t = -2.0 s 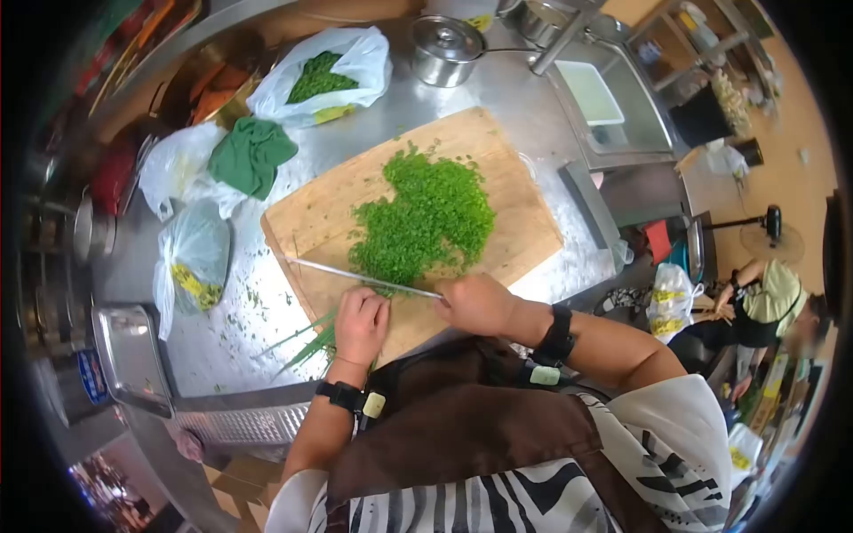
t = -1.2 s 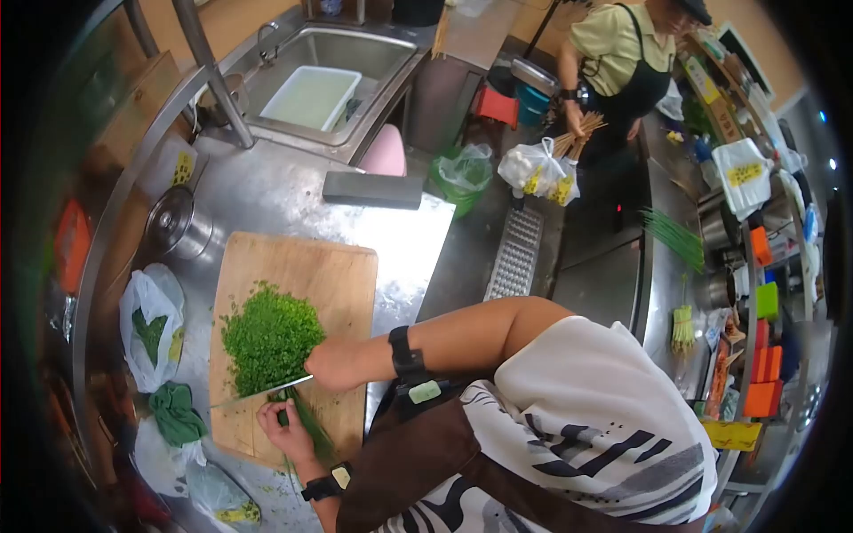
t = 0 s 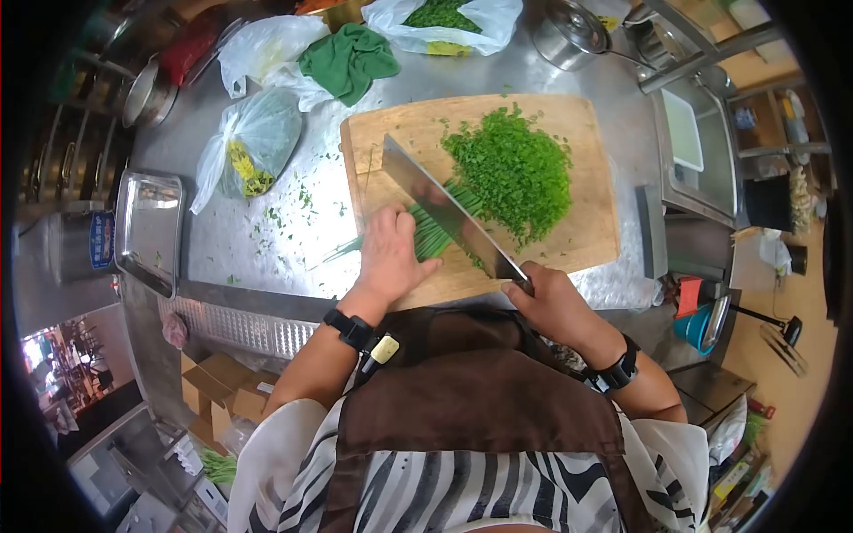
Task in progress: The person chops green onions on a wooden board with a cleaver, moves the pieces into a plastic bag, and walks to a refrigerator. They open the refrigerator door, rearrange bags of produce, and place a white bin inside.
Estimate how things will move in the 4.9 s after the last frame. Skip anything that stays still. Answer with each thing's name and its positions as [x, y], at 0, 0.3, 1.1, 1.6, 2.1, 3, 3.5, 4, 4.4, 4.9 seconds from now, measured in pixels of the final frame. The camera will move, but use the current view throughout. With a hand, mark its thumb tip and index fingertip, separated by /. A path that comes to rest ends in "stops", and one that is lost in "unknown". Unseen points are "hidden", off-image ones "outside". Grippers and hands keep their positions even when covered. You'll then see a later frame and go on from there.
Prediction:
steel cleaver: [453, 213] [440, 220] [477, 189] [514, 188] [542, 178] [484, 217] stops
bunch of green onion stalks: [424, 229] [422, 223] [430, 200] [444, 196] [459, 209] [445, 210] stops
left hand: [433, 258]/[412, 225] [423, 249]/[413, 242] [392, 174]/[386, 173] [426, 169]/[412, 169] [468, 235]/[453, 201] [452, 228]/[441, 219] [452, 226]/[447, 220] [461, 229]/[454, 222] stops
right hand: [510, 285]/[524, 287] [497, 285]/[511, 286] [527, 279]/[537, 283] [553, 274]/[562, 280] [568, 255]/[572, 266] [536, 287]/[549, 289] [528, 289]/[542, 291] stops

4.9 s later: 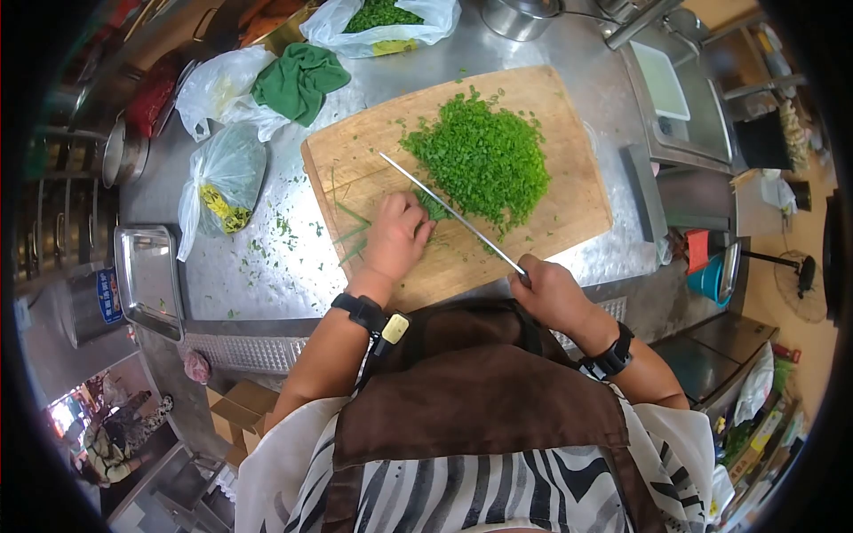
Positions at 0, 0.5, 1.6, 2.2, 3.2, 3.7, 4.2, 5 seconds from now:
steel cleaver: [453, 213] [433, 221] [431, 225] [412, 214] [410, 215] [406, 218] [401, 216] [415, 232]
bunch of green onion stalks: [416, 209] [373, 228] [371, 237] [370, 239] [369, 243] [367, 243] [366, 245] [362, 252]
right hand: [513, 278]/[525, 278] [513, 282]/[528, 276] [508, 276]/[523, 272] [489, 262]/[503, 258] [486, 262]/[500, 259] [486, 265]/[499, 260] [480, 263]/[492, 257] [496, 281]/[509, 274]

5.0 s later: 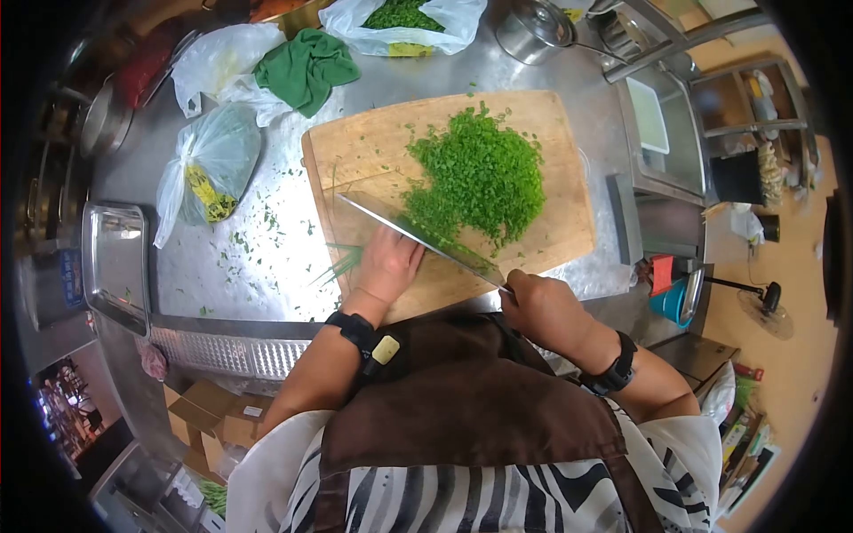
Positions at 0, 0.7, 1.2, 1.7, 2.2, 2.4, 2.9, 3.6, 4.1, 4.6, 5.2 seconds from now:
steel cleaver: [424, 240] [397, 224] [397, 223] [398, 230] [397, 229] [413, 248] [416, 253] [391, 238] [392, 240] stops
bunch of green onion stalks: [363, 256] [362, 256] [363, 259] [361, 261] [359, 263] [359, 262] [357, 269] [353, 273] [353, 276] stops
left hand: [421, 242]/[419, 233] [420, 246]/[421, 238] [419, 250]/[418, 241] [416, 250]/[417, 242] [416, 253]/[415, 245] [414, 256]/[415, 244] [414, 256]/[412, 249] [411, 259]/[411, 250] [411, 258]/[409, 252] stops
right hand: [502, 294]/[514, 287] [472, 270]/[484, 268] [470, 271]/[484, 267] [475, 276]/[486, 271] [475, 279]/[487, 274] [495, 299]/[507, 293] [497, 305]/[512, 299] [468, 283]/[481, 276] [467, 286]/[481, 279] [469, 286]/[480, 279] [473, 290]/[485, 282]

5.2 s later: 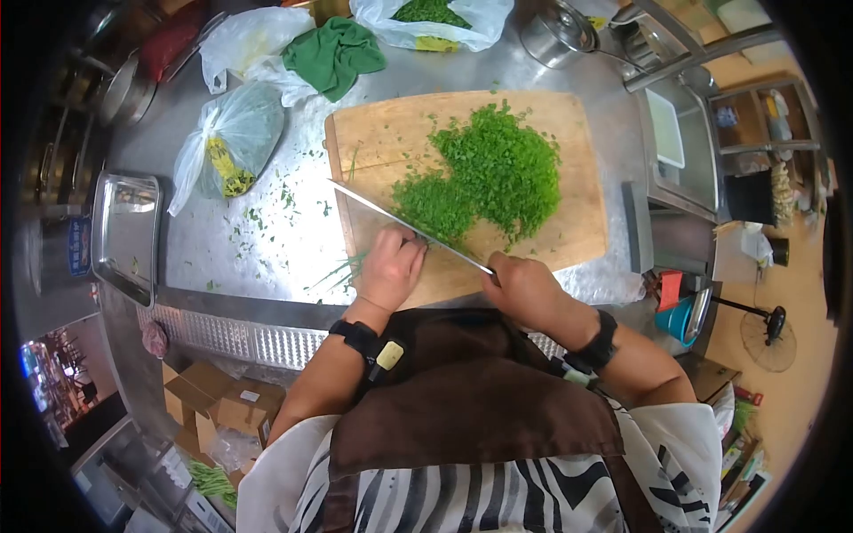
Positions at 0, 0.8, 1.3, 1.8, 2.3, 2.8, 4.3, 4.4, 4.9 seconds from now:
steel cleaver: [413, 228] [408, 239] [401, 241] [402, 241] [397, 244] [404, 247] [404, 223] [431, 200] [447, 195]
bunch of green onion stalks: [363, 264] [362, 272] [358, 275] [357, 277] [353, 282] [350, 284] [354, 277] [359, 263] [410, 211]
left hand: [422, 247]/[420, 241] [417, 254]/[418, 241] [414, 258]/[416, 244] [413, 259]/[414, 247] [411, 258]/[409, 255] [407, 260]/[406, 257] [399, 257]/[404, 253] [408, 240]/[412, 238] [410, 238]/[395, 230]
right hand: [485, 280]/[497, 272] [483, 285]/[494, 278] [477, 287]/[490, 281] [476, 288]/[488, 281] [474, 289]/[486, 282] [467, 286]/[481, 280] [475, 269]/[485, 268] [497, 253]/[506, 253] [513, 266]/[526, 267]

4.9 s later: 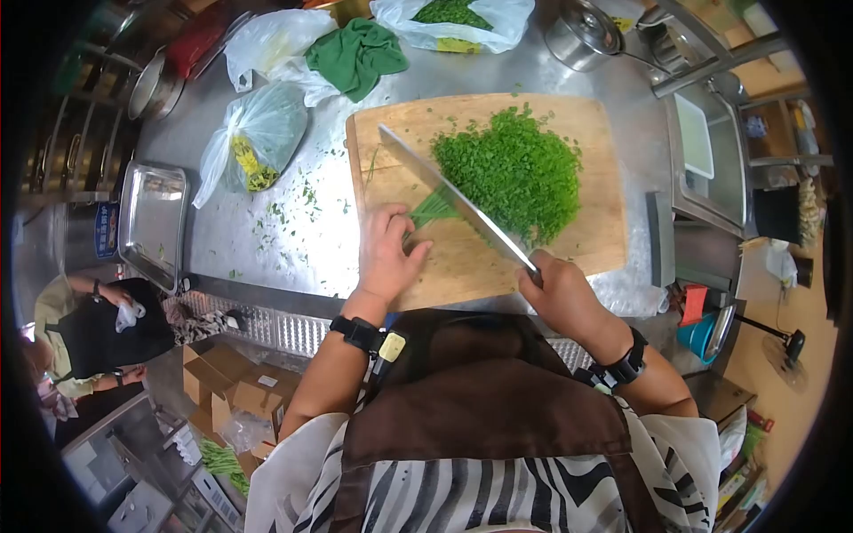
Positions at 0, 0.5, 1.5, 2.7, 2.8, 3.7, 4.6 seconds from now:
steel cleaver: [458, 200] [424, 222] [482, 213] [444, 209] [445, 220] [439, 223] [443, 231]
left hand: [423, 240]/[409, 231] [412, 236]/[411, 232] [439, 227]/[429, 220] [437, 223]/[437, 217] [434, 223]/[435, 217] [431, 229]/[432, 224] [429, 233]/[430, 228]
right hand: [521, 274]/[535, 275] [489, 278]/[501, 277] [534, 285]/[547, 285] [515, 273]/[526, 268] [515, 276]/[527, 272] [511, 279]/[525, 275] [513, 286]/[527, 282]

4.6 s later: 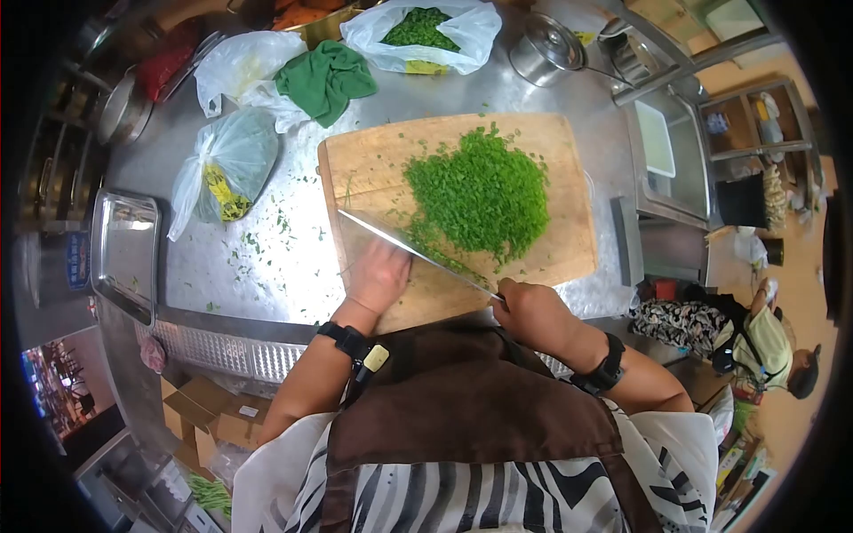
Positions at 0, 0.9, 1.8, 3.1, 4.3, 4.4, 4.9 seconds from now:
steel cleaver: [421, 255] [414, 254] [414, 258] [405, 247] [404, 261] [408, 261] [495, 184]
left hand: [406, 256]/[407, 252] [405, 263]/[409, 252] [403, 267]/[404, 261] [397, 271]/[395, 267] [386, 282]/[378, 278] [387, 281]/[378, 275] [312, 223]/[311, 222]
right hand: [493, 301]/[506, 296] [488, 302]/[498, 297] [487, 306]/[498, 301] [475, 301]/[485, 296] [474, 309]/[485, 298] [480, 308]/[491, 298] [538, 268]/[540, 275]

